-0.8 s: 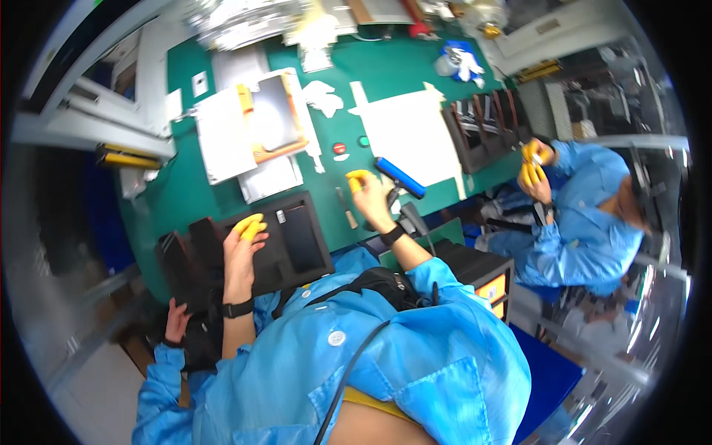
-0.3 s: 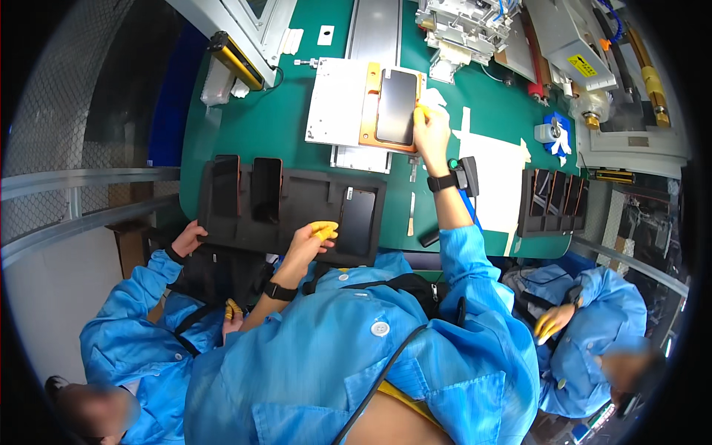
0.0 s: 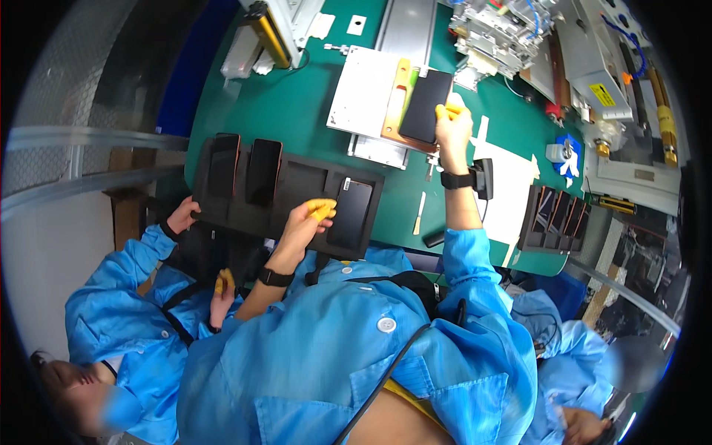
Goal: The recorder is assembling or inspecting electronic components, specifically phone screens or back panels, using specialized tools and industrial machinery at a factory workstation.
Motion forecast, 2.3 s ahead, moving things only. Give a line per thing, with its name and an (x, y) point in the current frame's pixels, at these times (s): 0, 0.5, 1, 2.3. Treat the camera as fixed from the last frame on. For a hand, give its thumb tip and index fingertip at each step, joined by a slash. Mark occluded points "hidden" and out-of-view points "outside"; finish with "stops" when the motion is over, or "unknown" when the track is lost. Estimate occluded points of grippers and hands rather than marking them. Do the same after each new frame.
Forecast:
black phone screen panel with pull tab: (426, 106) (369, 192) (374, 224) (207, 235)
left hand: (323, 209)/(330, 203) (358, 181)/(356, 147) (364, 213)/(365, 178) (204, 242)/(198, 233)
right hand: (438, 106)/(447, 107) (416, 178)/(409, 162) (418, 183)/(410, 169) (332, 218)/(328, 211)

